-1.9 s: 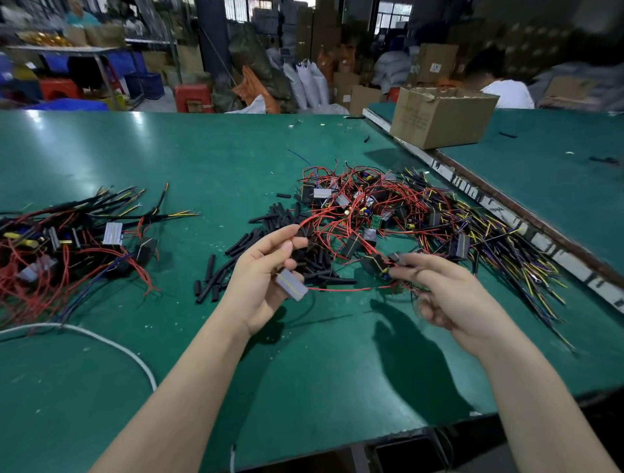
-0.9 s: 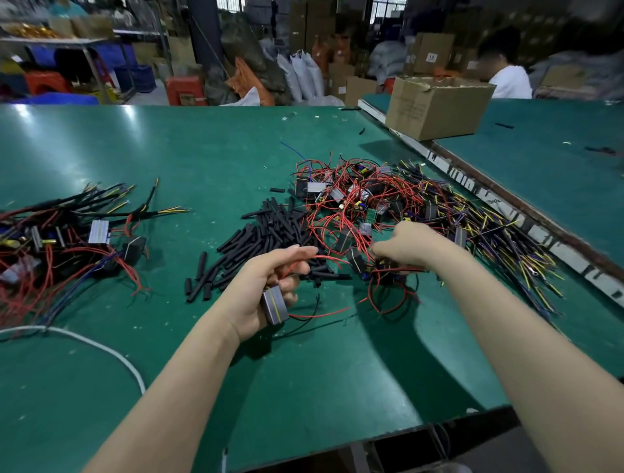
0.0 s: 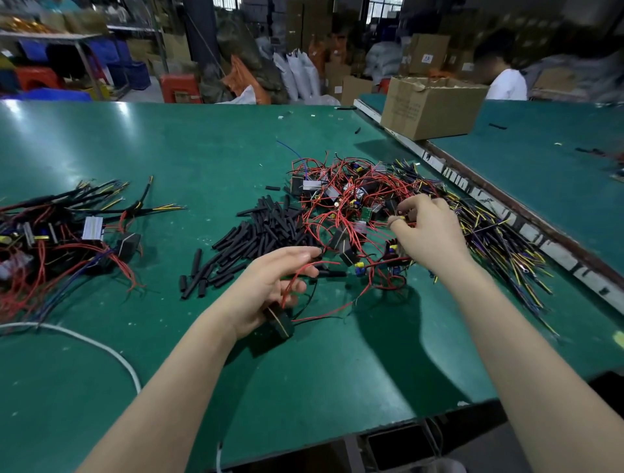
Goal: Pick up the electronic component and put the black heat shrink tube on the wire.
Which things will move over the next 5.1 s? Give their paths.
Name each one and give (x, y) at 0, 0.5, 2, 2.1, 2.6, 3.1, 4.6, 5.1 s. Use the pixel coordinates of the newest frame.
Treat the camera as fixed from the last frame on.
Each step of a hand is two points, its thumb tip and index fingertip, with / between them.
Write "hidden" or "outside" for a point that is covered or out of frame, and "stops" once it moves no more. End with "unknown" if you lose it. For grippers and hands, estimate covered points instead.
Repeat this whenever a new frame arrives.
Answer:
grey metal-cased module with red wires: (279, 321) hidden (280, 317) (280, 317) (280, 317) (280, 317) (280, 317) (302, 300)
grey metal-cased module with red wires: hidden hidden (366, 260) (345, 277) (330, 257) hidden hidden (196, 201)
small circuit board with yellow capacitor and wires: hidden hidden (427, 296) (407, 317) (397, 313) (403, 313) (387, 294) (408, 247)
left hand: (309, 258)/(324, 254) (356, 287)/(350, 267) (345, 195)/(341, 231) (361, 226)/(337, 257) (317, 238)/(308, 242) (365, 296)/(373, 290) unknown
right hand: (391, 213)/(397, 208) (369, 302)/(367, 289) (356, 171)/(365, 187) (345, 187)/(348, 204) (371, 187)/(364, 193) (326, 212)/(321, 213) (352, 240)/(351, 249) (384, 177)/(367, 175)

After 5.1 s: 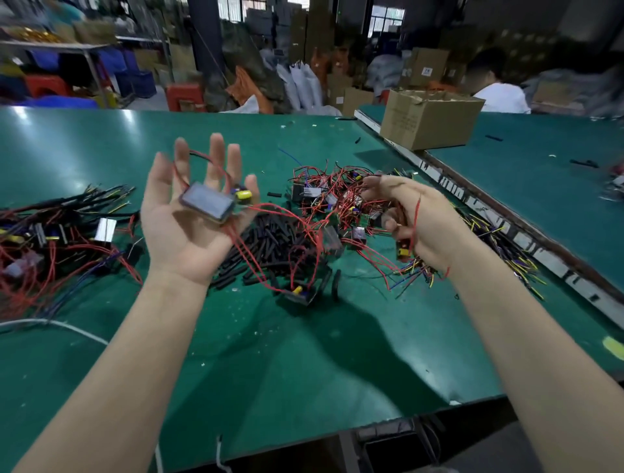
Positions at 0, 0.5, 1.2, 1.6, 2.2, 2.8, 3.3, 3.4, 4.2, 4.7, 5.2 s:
grey metal-cased module with red wires: (302, 293) (332, 289) (362, 285) (362, 285) (362, 285) (362, 285) (362, 285) (362, 285) (363, 284) (343, 160) (310, 166)
grey metal-cased module with red wires: (207, 202) (240, 241) (414, 309) stops
grey metal-cased module with red wires: hidden hidden hidden hidden hidden hidden hidden hidden (350, 244) (345, 239) (290, 290)
small circuit board with yellow capacitor and wires: (404, 251) (441, 216) (421, 217) (400, 221) hidden hidden hidden hidden (447, 264) hidden hidden
left hand: (177, 153)/(198, 143) (243, 194)/(259, 195) (392, 184)/(390, 182) (404, 134)/(409, 150) (362, 168)/(381, 191) (339, 207)/(351, 222) (369, 227)/(375, 262) (357, 224)/(379, 257) (362, 290)/(358, 261) (330, 162)/(341, 156) (301, 166)/(342, 166)
right hand: (381, 184)/(365, 182) (439, 138)/(423, 130) (424, 150)/(403, 155) (393, 198)/(387, 194) (379, 187)/(368, 193) (389, 233)/(377, 213) (365, 266)/(365, 240) (371, 268)/(369, 241) (429, 241)/(442, 237) (382, 243)/(382, 226) (283, 252)/(285, 240)

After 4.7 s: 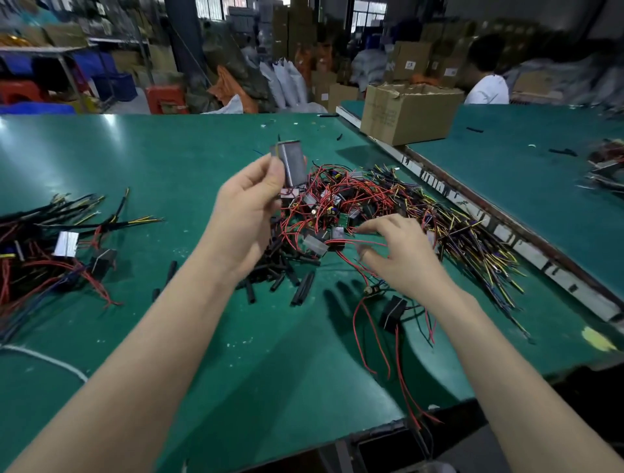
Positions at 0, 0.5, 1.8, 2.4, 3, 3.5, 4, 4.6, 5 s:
grey metal-cased module with red wires: (291, 164) (246, 174) (163, 372) hidden hidden (217, 328) (210, 350) (217, 363) hidden
grey metal-cased module with red wires: (314, 244) (261, 299) (323, 316) (316, 332) (315, 329) (315, 336) (305, 326) (310, 314) hidden
left hand: (290, 164)/(303, 157) (256, 170)/(301, 168) (208, 340)/(227, 333) (244, 291)/(249, 276) (264, 328)/(267, 317) (240, 285)/(240, 297) (257, 326)/(277, 337) (271, 301)/(266, 306) (278, 347)/(276, 357)
right hand: (357, 245)/(357, 226) (254, 259)/(257, 246) (282, 268)/(273, 275) (287, 281)/(281, 283) (281, 287)/(271, 280) (285, 291)/(268, 280) (279, 291)/(269, 268) (289, 271)/(291, 258) (281, 286)/(280, 275)

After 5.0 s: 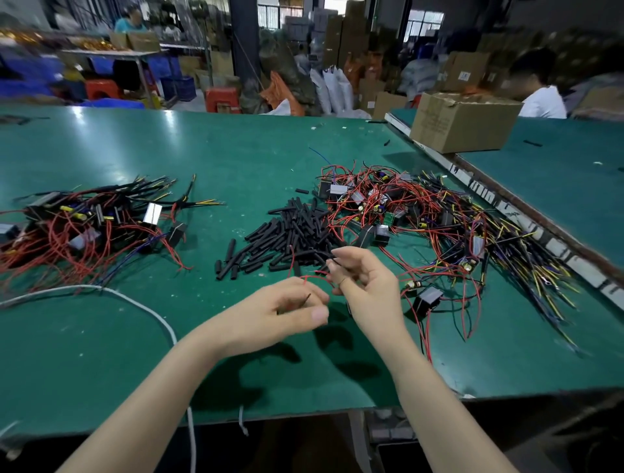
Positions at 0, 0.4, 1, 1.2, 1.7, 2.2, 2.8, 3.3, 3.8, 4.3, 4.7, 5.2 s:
grey metal-cased module with red wires: hidden hidden hidden hidden hidden hidden (319, 327) (307, 336) (291, 330) (279, 341) (275, 339) (248, 332)
left hand: (329, 313)/(324, 325) (319, 261)/(318, 296) (320, 276)/(324, 270) (314, 270)/(322, 269) (315, 269)/(320, 272) (306, 261)/(310, 262) (306, 271)/(300, 284) (288, 270)/(289, 283) (290, 260)/(289, 274) stops
right hand: (331, 266)/(332, 254) (331, 265)/(329, 259) (319, 265)/(318, 264) (317, 269)/(315, 267) (317, 269)/(318, 265) (312, 275)/(316, 255) (306, 258)/(297, 238) (286, 264)/(289, 270) (307, 243)/(298, 254) (296, 255)/(293, 252) (310, 243)/(293, 267) (303, 251)/(301, 232)

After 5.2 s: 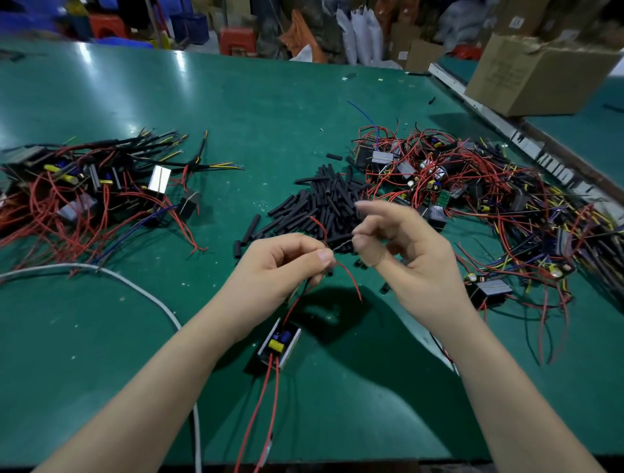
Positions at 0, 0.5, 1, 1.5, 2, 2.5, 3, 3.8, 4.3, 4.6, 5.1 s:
grey metal-cased module with red wires: (279, 343) (287, 347) (267, 358) (276, 344) (282, 344) (273, 338) (267, 337) (269, 333) (272, 339) (272, 338) (273, 344)
left hand: (334, 255)/(336, 270) (326, 248)/(323, 266) (342, 282)/(344, 283) (343, 267)/(345, 270) (340, 259)/(341, 266) (326, 248)/(330, 257) (343, 266)/(344, 277) (334, 261)/(336, 267) (337, 261)/(338, 268) (331, 259)/(332, 257) (337, 257)/(336, 265)
right hand: (353, 239)/(353, 213) (354, 237)/(351, 230) (344, 261)/(347, 251) (354, 253)/(345, 241) (342, 252)/(341, 264) (350, 253)/(332, 246) (346, 245)/(351, 225) (351, 261)/(344, 285) (343, 251)/(341, 256) (342, 249)/(348, 284) (345, 244)/(340, 238)

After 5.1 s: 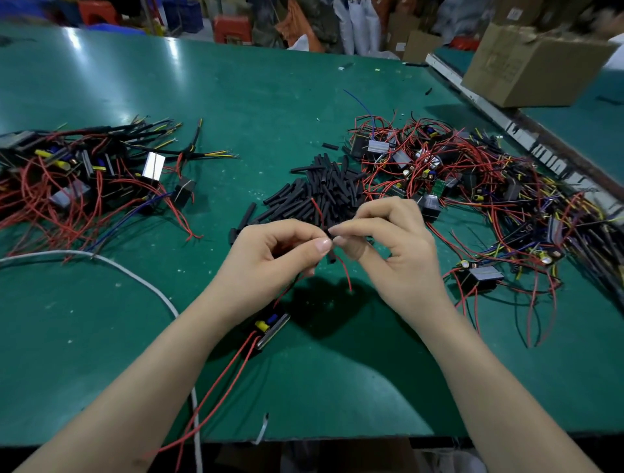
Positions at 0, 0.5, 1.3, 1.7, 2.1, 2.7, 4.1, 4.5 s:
grey metal-cased module with red wires: hidden hidden hidden hidden hidden hidden (294, 311) (290, 324)
grey metal-cased module with red wires: (269, 327) (268, 317) (270, 324) (267, 316) (269, 317) (268, 322) (253, 335) (251, 332)
left hand: (332, 241)/(331, 249) (317, 232)/(321, 239) (328, 241)/(328, 249) (315, 228)/(317, 233) (317, 227)/(323, 234) (327, 244)/(330, 250) (309, 235)/(310, 247) (307, 227)/(305, 240)
right hand: (340, 229)/(336, 223) (337, 219)/(330, 254) (337, 238)/(337, 253) (357, 219)/(353, 223) (345, 228)/(336, 207) (329, 229)/(325, 249) (316, 214)/(315, 218) (320, 225)/(323, 228)

